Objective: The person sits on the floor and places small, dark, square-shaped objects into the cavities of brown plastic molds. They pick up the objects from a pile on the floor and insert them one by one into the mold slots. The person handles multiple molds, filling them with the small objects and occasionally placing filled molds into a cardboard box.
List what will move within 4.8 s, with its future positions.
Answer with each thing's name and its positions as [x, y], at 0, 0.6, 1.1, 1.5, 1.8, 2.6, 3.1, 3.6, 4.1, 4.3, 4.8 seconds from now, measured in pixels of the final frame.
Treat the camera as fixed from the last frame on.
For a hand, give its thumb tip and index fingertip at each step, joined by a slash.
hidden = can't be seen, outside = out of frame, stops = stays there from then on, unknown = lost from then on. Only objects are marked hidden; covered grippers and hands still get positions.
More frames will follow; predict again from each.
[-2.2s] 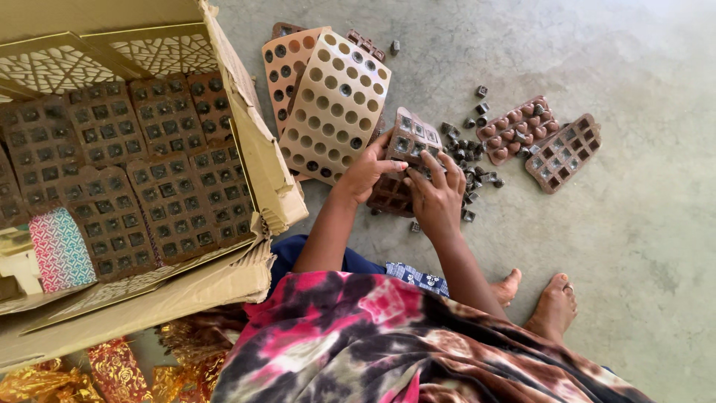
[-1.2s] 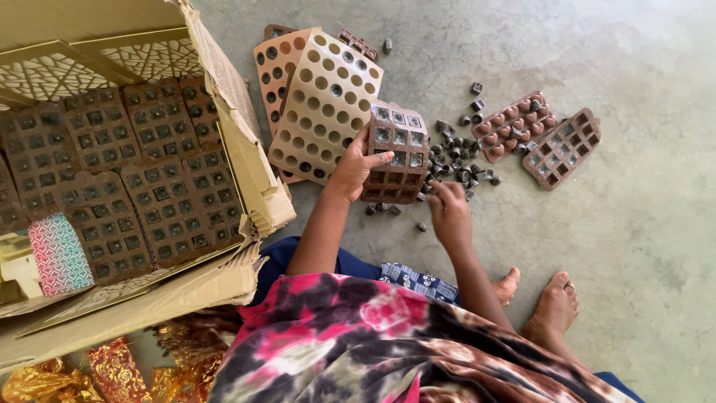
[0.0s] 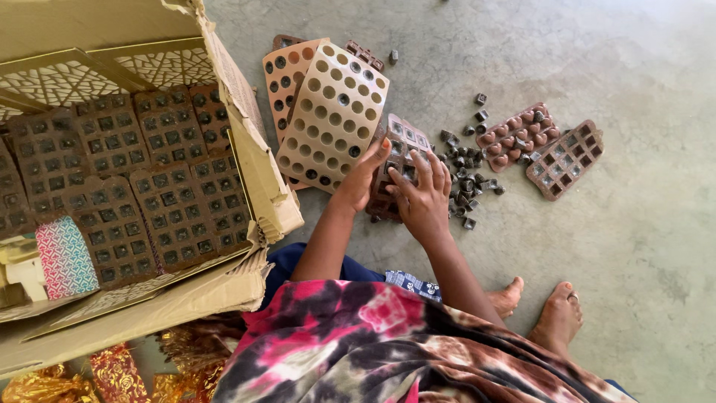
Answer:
brown square-cavity mold: [399, 167] [398, 158] [403, 161] [403, 162] [403, 162] [404, 168] [408, 173] [403, 157] [391, 148] stops
small dark square piece: hidden [422, 205] [427, 204] [431, 192] [421, 189] [422, 190] hidden hidden hidden hidden hidden
left hand: [383, 141]/[399, 135] [390, 152]/[384, 126] [385, 141]/[391, 126] [386, 141]/[393, 127] [387, 144]/[394, 130] [392, 148]/[397, 132] [405, 164]/[409, 150] [386, 148]/[391, 130] [370, 136]/[379, 119] stops
right hand: [392, 189]/[394, 174] [425, 207]/[424, 200] [427, 203]/[427, 197] [432, 202]/[435, 185] [422, 195]/[427, 184] [420, 194]/[425, 178] [423, 194]/[432, 188] [462, 182]/[464, 180] [453, 199]/[456, 192] [445, 203]/[450, 194] [439, 205]/[437, 199]

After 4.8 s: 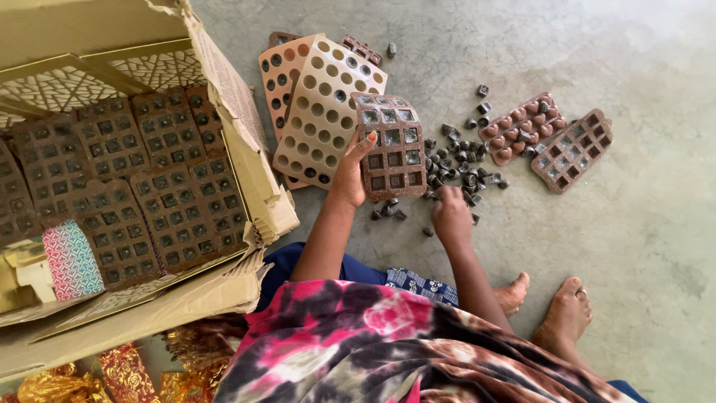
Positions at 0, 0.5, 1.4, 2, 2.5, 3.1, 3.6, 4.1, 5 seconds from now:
brown square-cavity mold: [392, 147] [404, 151] [409, 155] [406, 155] [404, 154] [406, 154] [405, 153] [411, 154] [401, 151]
small dark square piece: [434, 196] [440, 186] [410, 178] hidden hidden hidden hidden hidden hidden
small dark square piece: hidden hidden hidden hidden hidden [470, 206] [423, 175] [399, 169] hidden
left hand: [370, 135]/[380, 116] [385, 147]/[397, 126] [388, 147]/[402, 128] [384, 142]/[401, 128] [384, 143]/[395, 124] [388, 144]/[395, 125] [385, 142]/[397, 123] [389, 146]/[406, 130] [395, 150]/[392, 124]
right hand: [441, 200]/[439, 193] [432, 190]/[441, 177] [416, 188]/[412, 178] [404, 194]/[411, 177] [463, 215]/[487, 205] [464, 213]/[477, 201] [419, 186]/[426, 164] [402, 180]/[407, 171] [450, 181]/[464, 165]

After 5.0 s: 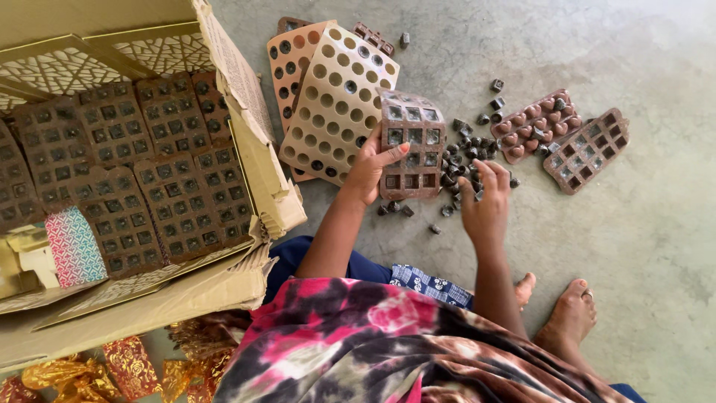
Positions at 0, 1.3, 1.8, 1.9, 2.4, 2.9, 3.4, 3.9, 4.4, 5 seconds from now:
brown square-cavity mold: [412, 146] [415, 146] [416, 146] [415, 147] [416, 147] [416, 147] [417, 145] [417, 146] [415, 144] [429, 151]
small dark square piece: hidden hidden hidden hidden hidden hidden hidden hidden [491, 132] [418, 187]
left hand: [406, 145]/[403, 116] [410, 147]/[406, 119] [412, 147]/[408, 120] [412, 149]/[408, 121] [412, 148]/[408, 120] [413, 149]/[410, 121] [415, 148]/[411, 118] [415, 148]/[408, 117] [412, 149]/[408, 119] [412, 151]/[422, 120]
right hand: [461, 178]/[476, 162] [462, 181]/[464, 180] [438, 202]/[448, 186] [442, 199]/[448, 186] [442, 192]/[444, 184] [477, 137]/[479, 133] [467, 139]/[472, 126] [468, 135]/[473, 124] [499, 126]/[495, 125] [416, 197]/[430, 186]

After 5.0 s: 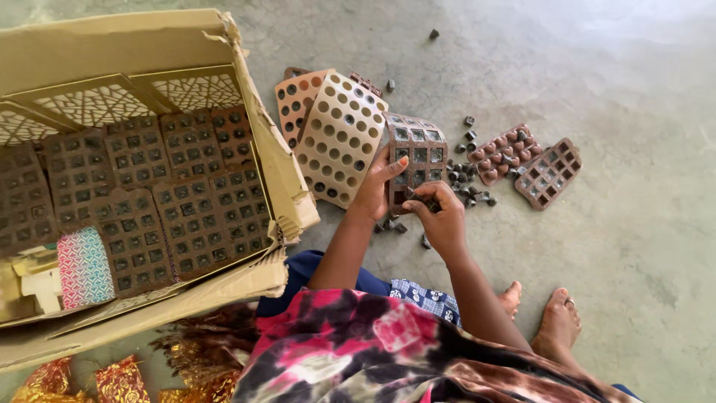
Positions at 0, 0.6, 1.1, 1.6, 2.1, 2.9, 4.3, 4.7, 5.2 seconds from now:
small dark square piece: hidden hidden [459, 210] [438, 205] [421, 203] hidden hidden hidden hidden
small dark square piece: hidden hidden hidden hidden hidden hidden hidden [462, 139] [437, 186]
right hand: [408, 202]/[419, 192] [416, 215]/[409, 209] [459, 216]/[460, 196] [432, 216]/[442, 194] [421, 211]/[422, 194] [423, 211]/[415, 195] [454, 150]/[467, 135] [457, 145]/[460, 142] [435, 194]/[439, 182]

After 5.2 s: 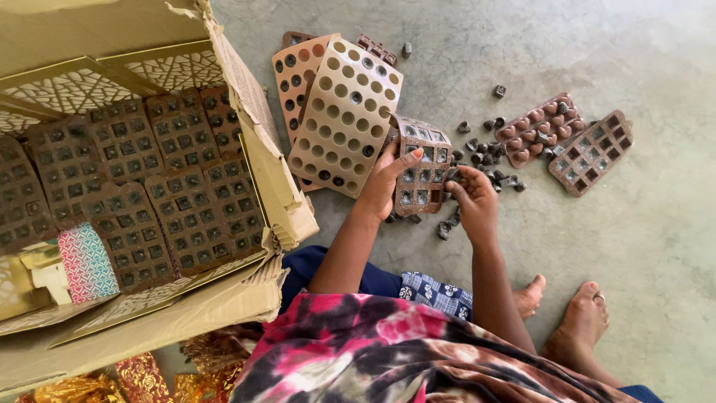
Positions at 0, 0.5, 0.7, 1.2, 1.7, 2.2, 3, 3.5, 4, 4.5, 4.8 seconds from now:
small dark square piece: [453, 175] [437, 192] [437, 195] hidden hidden hidden hidden hidden hidden hidden hidden
right hand: [450, 184]/[456, 170] [438, 204]/[437, 183] [444, 203]/[441, 183] [438, 205]/[439, 184] [441, 201]/[444, 174] [448, 199]/[448, 188] [449, 206]/[456, 199] [447, 200]/[454, 195] [443, 194]/[449, 188] [452, 191]/[446, 185] [447, 195]/[450, 188]

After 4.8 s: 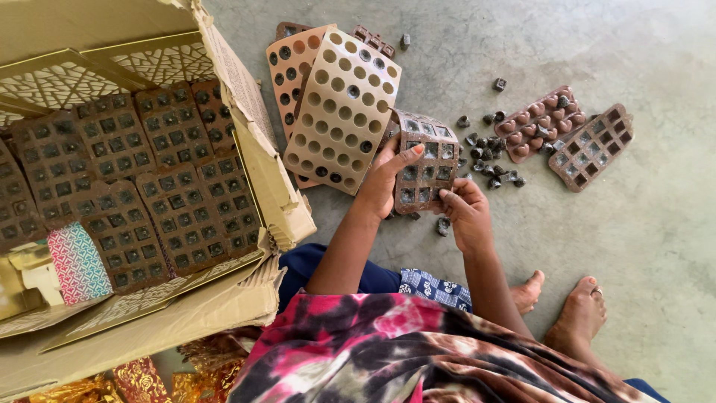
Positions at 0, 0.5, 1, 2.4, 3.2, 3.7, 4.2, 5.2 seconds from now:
brown square-cavity mold: [425, 162] [427, 162] [427, 163] [426, 159] [422, 165] [423, 163] [425, 225] [13, 228]
left hand: [417, 147]/[422, 131] [420, 149]/[425, 133] [424, 151]/[426, 133] [418, 153]/[422, 129] [418, 154]/[419, 132] [408, 149]/[418, 135] [413, 231]/[420, 197] [12, 239]/outside
right hand: [445, 192]/[448, 185] [445, 193]/[453, 190] [442, 192]/[442, 185] [443, 190]/[440, 186] [443, 196]/[441, 195] [457, 192]/[445, 181] [460, 218]/[466, 190] [294, 317]/[292, 285]

